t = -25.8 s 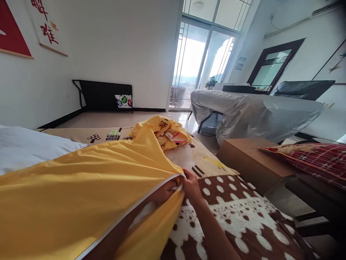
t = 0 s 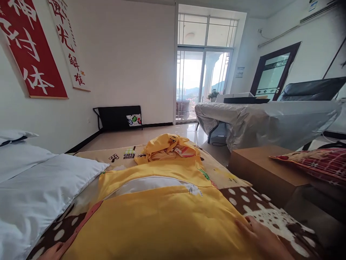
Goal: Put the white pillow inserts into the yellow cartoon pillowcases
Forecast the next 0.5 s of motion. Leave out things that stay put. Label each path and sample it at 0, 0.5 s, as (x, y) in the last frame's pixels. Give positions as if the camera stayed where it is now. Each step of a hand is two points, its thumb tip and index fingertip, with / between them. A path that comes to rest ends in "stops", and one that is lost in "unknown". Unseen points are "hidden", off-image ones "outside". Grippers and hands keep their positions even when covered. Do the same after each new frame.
yellow cartoon pillowcase: (159, 213) (159, 224)
right hand: (237, 220)/(241, 227) (248, 222)/(254, 230)

